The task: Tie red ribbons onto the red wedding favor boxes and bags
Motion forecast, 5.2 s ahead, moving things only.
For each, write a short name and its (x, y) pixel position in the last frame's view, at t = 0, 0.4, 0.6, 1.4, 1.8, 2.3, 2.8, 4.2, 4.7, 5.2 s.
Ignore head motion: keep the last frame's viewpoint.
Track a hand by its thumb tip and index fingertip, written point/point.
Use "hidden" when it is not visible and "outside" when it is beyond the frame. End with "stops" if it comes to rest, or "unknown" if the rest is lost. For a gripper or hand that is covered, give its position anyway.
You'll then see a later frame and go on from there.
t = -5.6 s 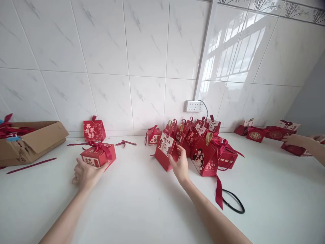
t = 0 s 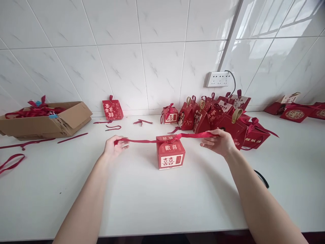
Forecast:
red double-happiness favor box: (171, 153) (171, 153) (171, 153) (171, 153) (171, 153) (130, 168) (82, 186) (82, 186) (69, 188) (172, 161)
red satin ribbon: (170, 139) (171, 141) (170, 143) (168, 121) (164, 122) (118, 113) (60, 134) (72, 150) (77, 113) (162, 107)
left hand: (123, 137)/(122, 139) (160, 142)/(158, 145) (157, 141)/(148, 149) (156, 101)/(163, 84) (150, 88)/(149, 80) (114, 73)/(111, 64) (34, 75)/(47, 83) (24, 111)/(30, 116) (58, 41)/(71, 55) (153, 59)/(153, 66)
right hand: (209, 129)/(217, 137) (179, 138)/(177, 135) (180, 140)/(182, 144) (171, 98)/(176, 109) (166, 93)/(174, 107) (119, 96)/(133, 110) (68, 115)/(86, 125) (75, 110)/(87, 121) (90, 87)/(97, 101) (158, 91)/(157, 96)

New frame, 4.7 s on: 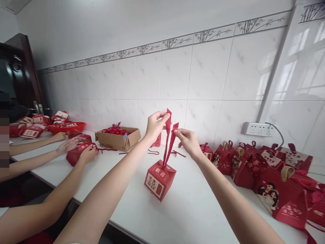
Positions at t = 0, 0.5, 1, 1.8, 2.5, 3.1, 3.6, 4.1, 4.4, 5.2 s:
red double-happiness favor box: (160, 180) (218, 189) (215, 186) (216, 198) (215, 198) (216, 199) (215, 199) (213, 197) (212, 197) (209, 195)
red satin ribbon: (169, 142) (211, 148) (215, 183) (217, 193) (217, 194) (216, 194) (212, 188) (197, 177) (189, 172) (201, 174)
left hand: (170, 114)/(170, 117) (208, 121)/(207, 124) (202, 152)/(203, 155) (211, 186)/(211, 186) (212, 185)/(211, 186) (212, 188)/(208, 188) (204, 170)/(203, 179) unknown
right hand: (173, 130)/(172, 136) (207, 136)/(205, 138) (218, 154)/(216, 163) (216, 185)/(215, 189) (216, 187)/(215, 189) (214, 188)/(215, 190) (215, 188)/(217, 192) (212, 188)/(216, 192) (204, 183)/(210, 189) (226, 157)/(221, 152)

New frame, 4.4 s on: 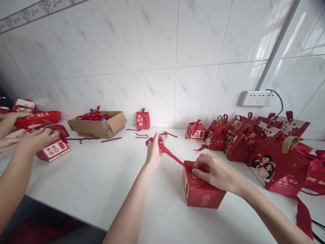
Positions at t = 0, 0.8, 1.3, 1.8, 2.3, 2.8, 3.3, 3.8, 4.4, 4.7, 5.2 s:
red double-happiness favor box: (203, 186) (199, 188) (203, 178) (202, 176) (202, 180) (201, 181) (199, 196) stops
red satin ribbon: (175, 158) (189, 161) (204, 136) (206, 131) (211, 131) (213, 132) (218, 134) (210, 135) (202, 138) (198, 141) (201, 152)
left hand: (160, 132)/(161, 140) (158, 124)/(162, 135) (203, 124)/(206, 118) (201, 109)/(194, 122) (206, 113)/(199, 124) (211, 109)/(205, 124) (222, 122)/(219, 124) (222, 121)/(219, 125) (212, 120)/(211, 125) (209, 123)/(211, 127) (180, 144)/(181, 146)
right hand: (194, 168)/(200, 174) (224, 136)/(215, 130) (211, 113)/(206, 114) (220, 114)/(213, 111) (230, 105)/(225, 105) (228, 107)/(226, 108) (224, 112)/(222, 113) (222, 115)/(219, 109) (209, 134)/(207, 133) (202, 141)/(203, 143) (223, 146)/(225, 159)

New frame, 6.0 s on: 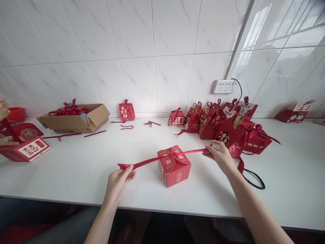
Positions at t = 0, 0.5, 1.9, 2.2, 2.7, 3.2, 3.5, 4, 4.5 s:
red double-happiness favor box: (174, 167) (174, 167) (174, 167) (174, 167) (174, 149) (174, 149) (178, 150) (182, 155) (183, 155)
red satin ribbon: (172, 155) (173, 127) (175, 154) (175, 156) (174, 139) (174, 144) (179, 145) (176, 150) (174, 146)
left hand: (135, 165)/(133, 169) (174, 108)/(169, 120) (124, 168)/(119, 163) (166, 153)/(162, 164) (166, 140)/(164, 145) (165, 142)/(158, 147) (169, 146)/(164, 150) (173, 148)/(169, 154) (170, 146)/(167, 150)
right hand: (203, 145)/(211, 141) (174, 108)/(177, 99) (214, 153)/(220, 149) (181, 149)/(187, 158) (182, 136)/(188, 144) (185, 139)/(189, 147) (190, 138)/(191, 144) (179, 141)/(180, 148) (179, 145)/(179, 140)

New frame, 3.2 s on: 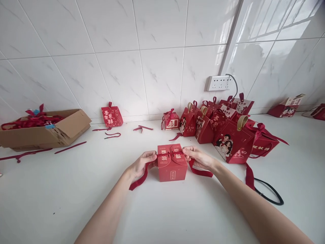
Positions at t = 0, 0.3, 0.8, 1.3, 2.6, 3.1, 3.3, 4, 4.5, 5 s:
red double-happiness favor box: (172, 163) (177, 168) (183, 177) (188, 184) stops
red satin ribbon: (171, 155) (176, 156) (173, 163) (171, 158) (176, 155) (178, 155) (179, 155) (179, 159) stops
left hand: (159, 156)/(151, 162) (165, 161)/(158, 166) (169, 165)/(165, 171) (166, 164)/(162, 169) (181, 160)/(180, 158) (180, 156)/(179, 159) (180, 156)/(180, 156) (179, 158)/(177, 157) (180, 156)/(178, 158) (182, 157)/(178, 160)
right hand: (184, 150)/(189, 159) (191, 150)/(192, 157) (177, 155)/(179, 164) (178, 158)/(177, 152) (181, 155)/(179, 156) (183, 155)/(183, 150) (184, 155)/(184, 150) (186, 156)/(182, 154) (187, 162)/(181, 150) (188, 162)/(182, 152)

